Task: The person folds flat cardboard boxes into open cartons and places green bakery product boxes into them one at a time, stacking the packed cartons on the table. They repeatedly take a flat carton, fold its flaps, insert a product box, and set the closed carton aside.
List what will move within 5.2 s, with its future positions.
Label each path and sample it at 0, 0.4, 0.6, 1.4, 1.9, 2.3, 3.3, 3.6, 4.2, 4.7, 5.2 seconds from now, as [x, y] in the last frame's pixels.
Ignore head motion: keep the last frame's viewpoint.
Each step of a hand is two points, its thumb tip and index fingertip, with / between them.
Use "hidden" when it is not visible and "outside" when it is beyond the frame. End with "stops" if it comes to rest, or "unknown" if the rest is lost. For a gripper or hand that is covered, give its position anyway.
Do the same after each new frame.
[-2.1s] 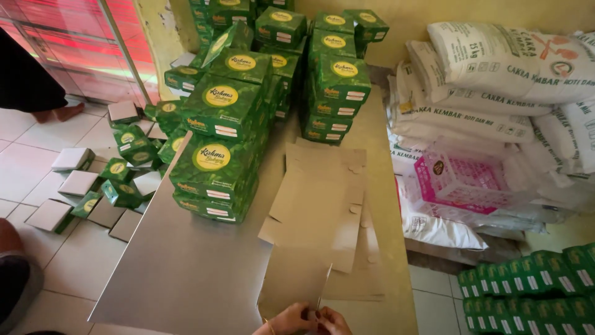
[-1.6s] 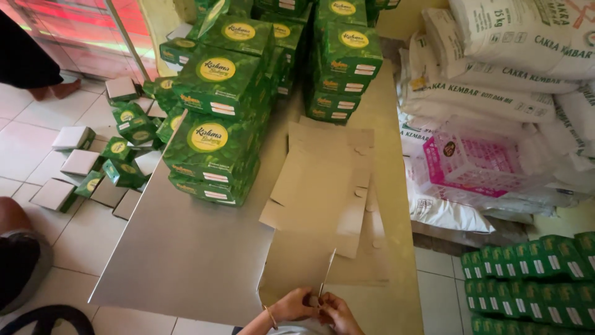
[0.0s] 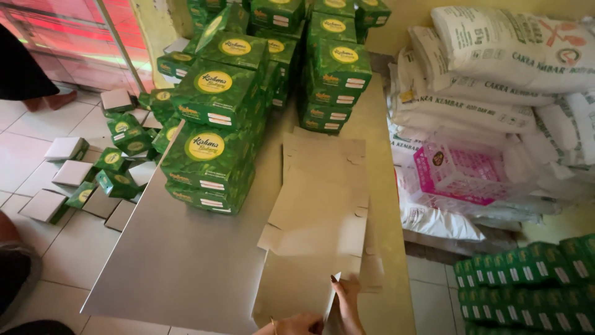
green bakery box folded from a flat blank: [311, 247] [311, 250] [312, 248] [317, 240] [317, 243] [317, 247] [316, 271] [305, 270] [313, 256] [314, 251] [309, 259]
left hand: outside/[315, 332] [322, 283]/[325, 276] [342, 258]/[321, 232] [330, 276]/[332, 269] [330, 272]/[332, 266] [332, 276]/[331, 266] [344, 289]/[342, 262] [346, 288]/[341, 279] [335, 281]/[328, 256] [321, 267]/[332, 262] [341, 281]/[340, 264]
right hand: [335, 284]/[342, 285] [332, 278]/[340, 260] [330, 279]/[337, 261] [339, 280]/[335, 278] [340, 278]/[337, 276] [343, 276]/[338, 275] [351, 276]/[351, 269] [349, 290]/[347, 285] [359, 284]/[358, 271] [362, 269]/[362, 265] [356, 279]/[358, 273]

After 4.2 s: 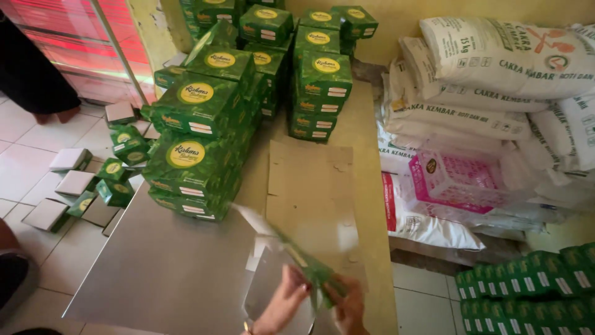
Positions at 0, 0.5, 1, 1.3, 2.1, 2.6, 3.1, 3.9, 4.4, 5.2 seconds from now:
green bakery box folded from a flat blank: [290, 265] [289, 260] [285, 268] [274, 273] [306, 265] [323, 259] [325, 258] [332, 266] [321, 269] [323, 261]
left hand: [311, 290]/[305, 265] [295, 276]/[305, 271] [317, 290]/[317, 272] [311, 289]/[314, 272] [278, 253]/[269, 237] [282, 257]/[282, 250] [280, 268]/[281, 260] [288, 276]/[289, 269] [282, 278]/[275, 259] [277, 286]/[245, 261]
right hand: [337, 292]/[336, 279] [339, 277]/[338, 272] [332, 287]/[333, 280] [330, 292]/[331, 283] [354, 253]/[367, 240] [317, 274]/[319, 277] [306, 273]/[305, 267] [300, 287]/[302, 283] [286, 289]/[287, 275] [299, 264]/[300, 261]

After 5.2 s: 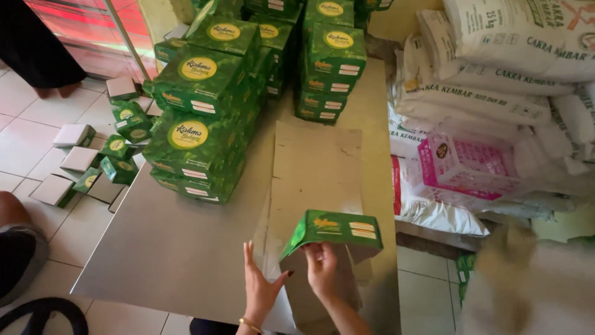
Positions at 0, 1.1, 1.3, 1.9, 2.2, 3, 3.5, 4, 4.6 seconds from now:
green bakery box folded from a flat blank: [333, 247] [266, 288] [288, 292] [347, 263] [333, 277] [329, 278] [327, 284] [329, 284] [325, 267]
left hand: [286, 270]/[254, 245] [211, 317]/[207, 296] [212, 298]/[218, 288] [293, 246]/[294, 242] [292, 245]/[293, 247] [297, 255]/[302, 256] [298, 253]/[300, 251] [297, 250]/[290, 236] [287, 242]/[291, 230]
right hand: [309, 248]/[309, 246] [210, 299]/[210, 291] [248, 277]/[250, 269] [321, 245]/[325, 240] [354, 314]/[343, 307] outside/[307, 309] outside outside/[311, 327] [315, 292]/[317, 275]

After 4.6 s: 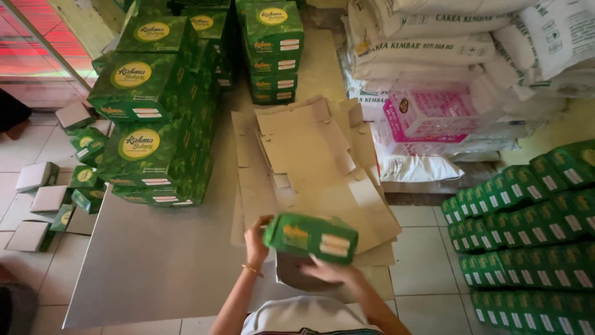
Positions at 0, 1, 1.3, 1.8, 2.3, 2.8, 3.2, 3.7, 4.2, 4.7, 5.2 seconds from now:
green bakery box folded from a flat blank: [311, 242] [304, 243] [314, 225] [301, 244] [286, 235] [219, 242] [134, 162] [121, 140] stops
flat cardboard box blank: [321, 177] [321, 177] [321, 177] [321, 177] [321, 177] [321, 177] [321, 177] [315, 180] [340, 160] [321, 173] [327, 188]
left hand: [270, 228]/[270, 215] [246, 224]/[257, 208] [247, 228]/[260, 209] [275, 249]/[260, 220] [256, 248]/[248, 240] [198, 274]/[182, 259] [100, 195]/[92, 189] [103, 174]/[76, 180] [282, 232]/[273, 223] [279, 209]/[284, 203] [297, 207]/[290, 200]
right hand: [306, 267]/[304, 251] [345, 260]/[339, 233] [358, 247]/[356, 239] [347, 259]/[338, 238] [325, 254]/[323, 239] [267, 263]/[264, 230] [284, 289]/[279, 258] [311, 269]/[305, 240] [387, 206]/[391, 210] [313, 248]/[304, 232] [360, 195]/[367, 186]

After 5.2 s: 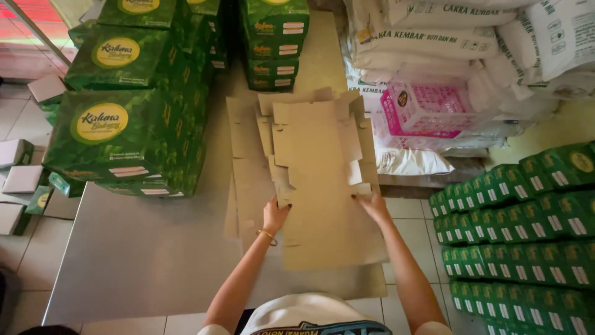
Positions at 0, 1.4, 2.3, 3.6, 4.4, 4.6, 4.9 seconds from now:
flat cardboard box blank: [324, 186] [328, 196] [274, 202] [278, 201] [273, 204] stops
stack of flat cardboard blanks: [318, 179] [321, 188] [268, 182] stops
left hand: [291, 204]/[284, 196] [292, 209]/[284, 208] [227, 234]/[224, 224] [248, 250]/[255, 252] [264, 268]/[262, 275] stops
right hand: [356, 194]/[364, 185] [364, 206]/[366, 203] [313, 237]/[311, 226] [268, 285]/[266, 273] [271, 277]/[273, 274] stops

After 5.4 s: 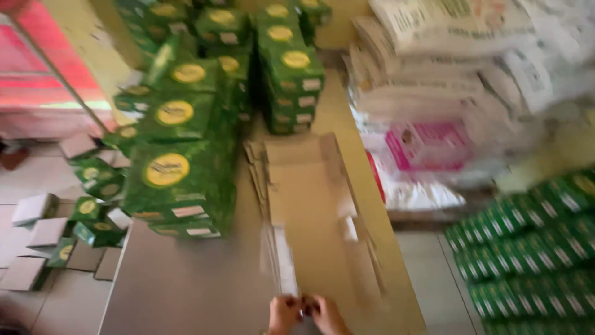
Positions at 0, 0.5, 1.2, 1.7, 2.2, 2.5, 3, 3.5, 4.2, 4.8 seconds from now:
flat cardboard box blank: [318, 237] [316, 230] [314, 230] [305, 232] [295, 220] [291, 218] [293, 219] [294, 223] [289, 222] [290, 231]
left hand: [301, 298]/[300, 304] [298, 294]/[298, 300] [297, 290]/[292, 295] [267, 274]/[265, 276] [318, 289]/[311, 289] [314, 282]/[304, 285] [311, 292]/[309, 294] [313, 291]/[309, 295] [324, 296]/[313, 289] [319, 242]/[322, 239]
right hand: [311, 303]/[305, 293] [305, 298]/[299, 292] [312, 293]/[307, 282] [351, 281]/[345, 281] [333, 278]/[331, 286] [322, 285]/[323, 290] [316, 293]/[314, 295] [323, 288]/[320, 292] [331, 279]/[324, 287] [320, 269]/[322, 250]

